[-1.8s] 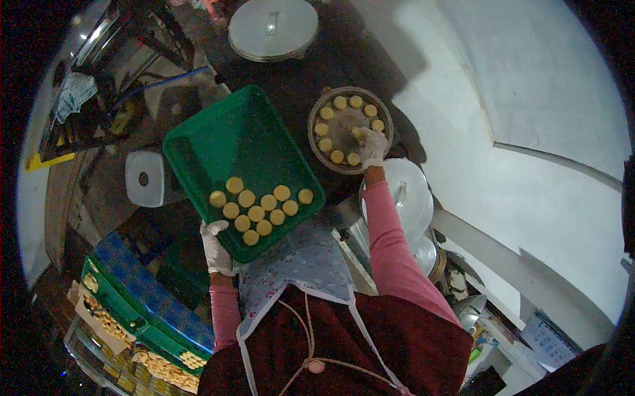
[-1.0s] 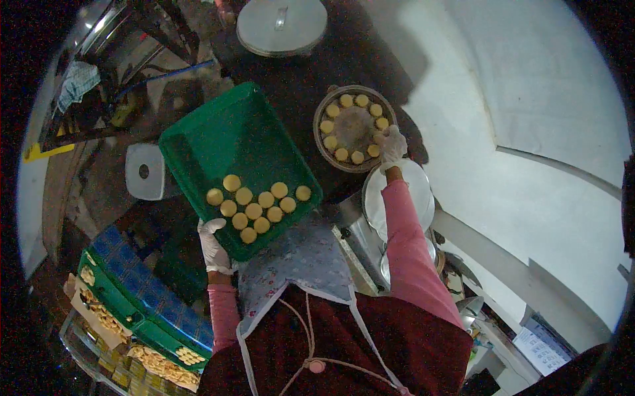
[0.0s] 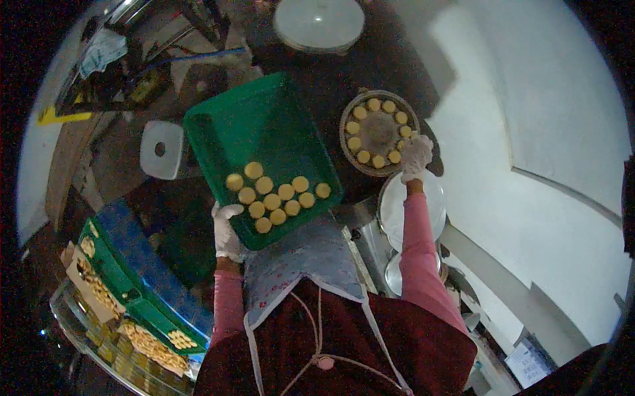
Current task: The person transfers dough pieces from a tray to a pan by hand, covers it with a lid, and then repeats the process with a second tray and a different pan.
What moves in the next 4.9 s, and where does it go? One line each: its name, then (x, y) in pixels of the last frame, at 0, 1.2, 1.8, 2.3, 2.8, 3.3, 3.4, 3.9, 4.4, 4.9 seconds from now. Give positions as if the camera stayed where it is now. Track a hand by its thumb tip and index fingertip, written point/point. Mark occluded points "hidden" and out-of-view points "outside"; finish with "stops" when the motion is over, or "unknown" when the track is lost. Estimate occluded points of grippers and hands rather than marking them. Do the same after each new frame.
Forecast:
green plastic tray: (263, 158) (264, 168) (266, 164) (263, 163) (262, 160) (278, 160) (279, 161) (278, 164) (277, 163) (277, 158)
round dough piece: (253, 170) (270, 169) (338, 144) (373, 142) stops
round dough piece: (234, 181) (234, 181) (234, 181) (234, 181) (234, 181) (234, 181) (247, 181) (272, 169) (303, 154) (328, 159)
left hand: (237, 208)/(233, 196) (234, 213)/(236, 197) (238, 213)/(230, 196) (237, 212)/(225, 197) (234, 210)/(225, 194) (246, 206)/(246, 191) (248, 204)/(250, 188) (243, 206)/(247, 197) (238, 203)/(243, 193) (243, 205)/(244, 187)
right hand: (403, 139)/(407, 136) (267, 180)/(263, 160) (343, 143)/(336, 131) (370, 143)/(371, 132) (374, 142)/(377, 135) (255, 183)/(243, 164) (258, 184)/(246, 166) (276, 169)/(269, 157) (297, 163)/(297, 145) (326, 142)/(324, 144)

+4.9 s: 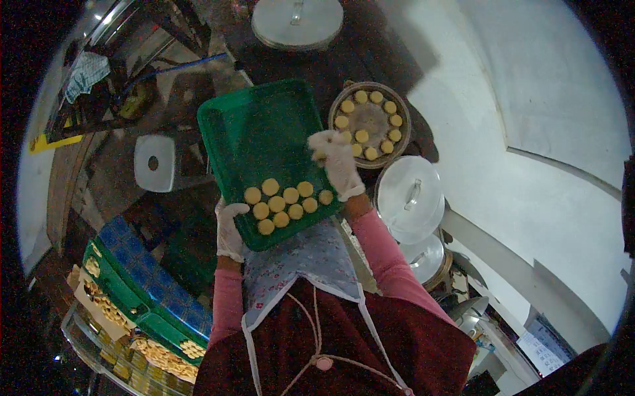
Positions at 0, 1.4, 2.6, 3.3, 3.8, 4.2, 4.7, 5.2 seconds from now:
green plastic tray: (270, 160) (271, 155) (276, 153) (279, 150) (277, 148) (275, 150) (286, 149) (277, 151)
round dough piece: (319, 156) (359, 120) stops
round dough piece: (270, 187) (270, 187) (310, 149) (355, 128) (373, 112) stops
round dough piece: (252, 195) (252, 195) (252, 195) (252, 195) (252, 195) (252, 195) (261, 181) (298, 150)
left hand: (240, 210)/(239, 192) (239, 208)/(238, 199) (242, 200)/(248, 197) (241, 195)/(247, 190) (234, 190)/(246, 190) (240, 193)/(248, 189) (245, 191)/(256, 195) (244, 200)/(247, 187)
right hand: (317, 140)/(314, 141) (358, 129)/(356, 120) (305, 161)/(304, 142) (350, 130)/(350, 120) (372, 111)/(375, 107) (381, 112)/(380, 108) (263, 187)/(255, 169) (298, 158)/(294, 142)

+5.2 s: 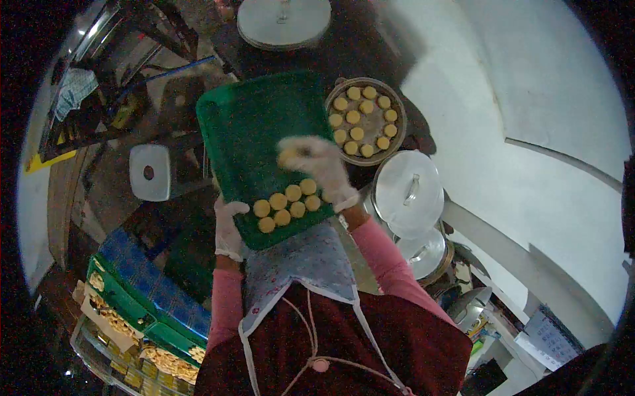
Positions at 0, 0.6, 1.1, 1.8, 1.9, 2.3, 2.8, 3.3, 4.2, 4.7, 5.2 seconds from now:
green plastic tray: (270, 156) (266, 160) (262, 164) (256, 165) (257, 164) (268, 168) (259, 166) (259, 166) (257, 164) (253, 164) (250, 166)
round dough piece: (289, 157) (376, 119) stops
round dough piece: (293, 192) (293, 192) (293, 192) (293, 192) (293, 192) (291, 203) (366, 139) (370, 134) hidden hidden (371, 136)
left hand: (239, 208)/(242, 195) (235, 212)/(234, 206) (230, 216)/(233, 208) (224, 210)/(232, 210) (224, 214)/(238, 215) (233, 211)/(245, 214) (228, 218)/(234, 217) (228, 217)/(232, 211) (228, 219)/(228, 210) (224, 218)/(221, 206) (221, 225)/(220, 211)
right hand: (290, 163)/(285, 147) (375, 119)/(379, 116) (367, 120)/(369, 113) (346, 127)/(345, 116) (306, 175)/(296, 160) (294, 207)/(285, 194) (362, 140)/(370, 132) (368, 133)/(374, 129) (348, 119)/(358, 119) (360, 132)/(367, 126) (406, 190)/(414, 192)

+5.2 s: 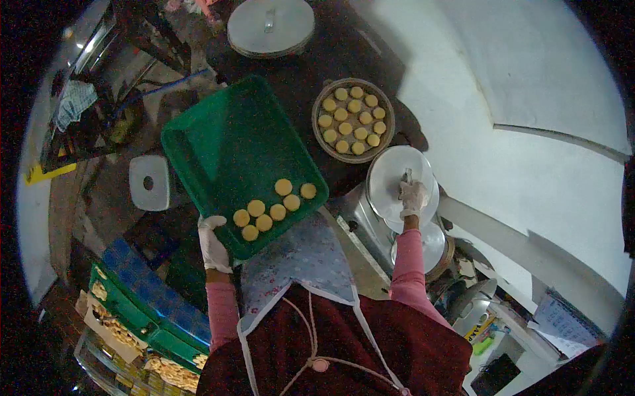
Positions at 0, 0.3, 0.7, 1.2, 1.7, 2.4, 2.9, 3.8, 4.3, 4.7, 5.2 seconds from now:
green plastic tray: (244, 165) (241, 169) (229, 180) (232, 174) (248, 168) (233, 179) (230, 169) (201, 171) (195, 170) (195, 167) (205, 162)
round dough piece: (361, 134) (361, 134) (361, 134) (361, 134) (361, 134) (359, 133) (326, 139) (285, 145) (281, 148) (275, 141) (296, 142)
round metal lid with handle: (404, 184) (394, 157) (352, 120) (409, 154) (403, 184) stops
left hand: (218, 223)/(217, 210) (221, 226)/(216, 208) (213, 236)/(208, 218) (216, 231)/(212, 214) (225, 226)/(220, 212) (218, 234)/(215, 218) (210, 230)/(205, 214) (184, 228)/(179, 212) (174, 226)/(177, 218) (171, 223)/(177, 218) (180, 220)/(185, 217)
right hand: (400, 185)/(408, 187) (395, 157)/(401, 159) (349, 118)/(359, 115) (412, 150)/(417, 158) (401, 171)/(409, 165) (359, 133)/(366, 129) (334, 137)/(325, 123) (298, 133)/(287, 124) (297, 133)/(286, 123) (278, 144)/(280, 121) (315, 135)/(310, 120)

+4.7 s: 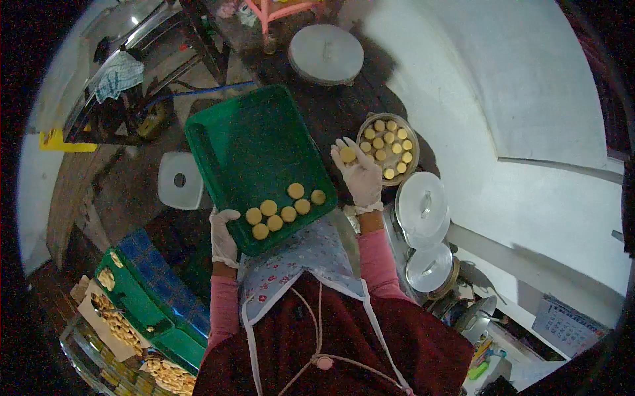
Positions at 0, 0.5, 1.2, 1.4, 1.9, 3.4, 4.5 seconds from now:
green plastic tray: (261, 166) (269, 164) (298, 168) (303, 170) (308, 169) (304, 177) (276, 164)
round dough piece: (347, 154) (357, 159) (396, 159) (392, 159) (394, 158) hidden hidden
round metal lid with handle: hidden hidden hidden hidden hidden (443, 223) (396, 119)
left hand: (228, 215)/(233, 211) (235, 214)/(241, 212) (272, 216)/(267, 204) (280, 217)/(276, 205) (284, 218)/(279, 205) (284, 233)/(283, 218) (248, 223)/(248, 215)
right hand: (348, 158)/(347, 140) (371, 155)/(365, 143) (393, 160)/(397, 153) (393, 158)/(394, 153) (413, 161)/(414, 157) (428, 194)/(434, 192) (389, 129)/(393, 117)

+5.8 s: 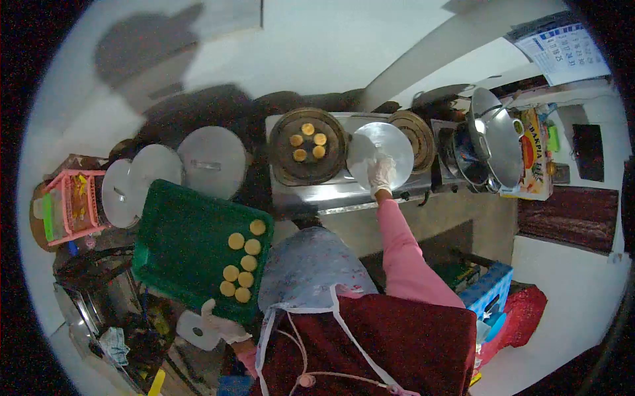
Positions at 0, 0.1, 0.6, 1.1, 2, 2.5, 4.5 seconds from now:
green plastic tray: (202, 249) (217, 245) (242, 240) (237, 226) (348, 169) (365, 156) (353, 165)
round dough piece: (236, 241) (236, 241) (236, 241) (236, 241) (333, 203) (386, 165) hidden
round dough piece: (231, 272) (231, 272) (231, 272) (231, 272) (231, 272) (231, 272) (404, 161)
shiny round metal lid: (380, 156) (381, 156) (357, 142) (310, 144) hidden hidden hidden
left hand: (210, 305)/(210, 298) (225, 299)/(225, 292) (260, 297)/(254, 294) (239, 288)/(238, 283) (336, 217)/(330, 207) (358, 203)/(345, 189) (348, 213)/(347, 205)
right hand: (371, 161)/(377, 157) (374, 161)/(379, 156) (354, 143)/(357, 144) (314, 150)/(316, 141) (371, 190)/(368, 180) (402, 157)/(405, 151) (415, 139)/(400, 135)

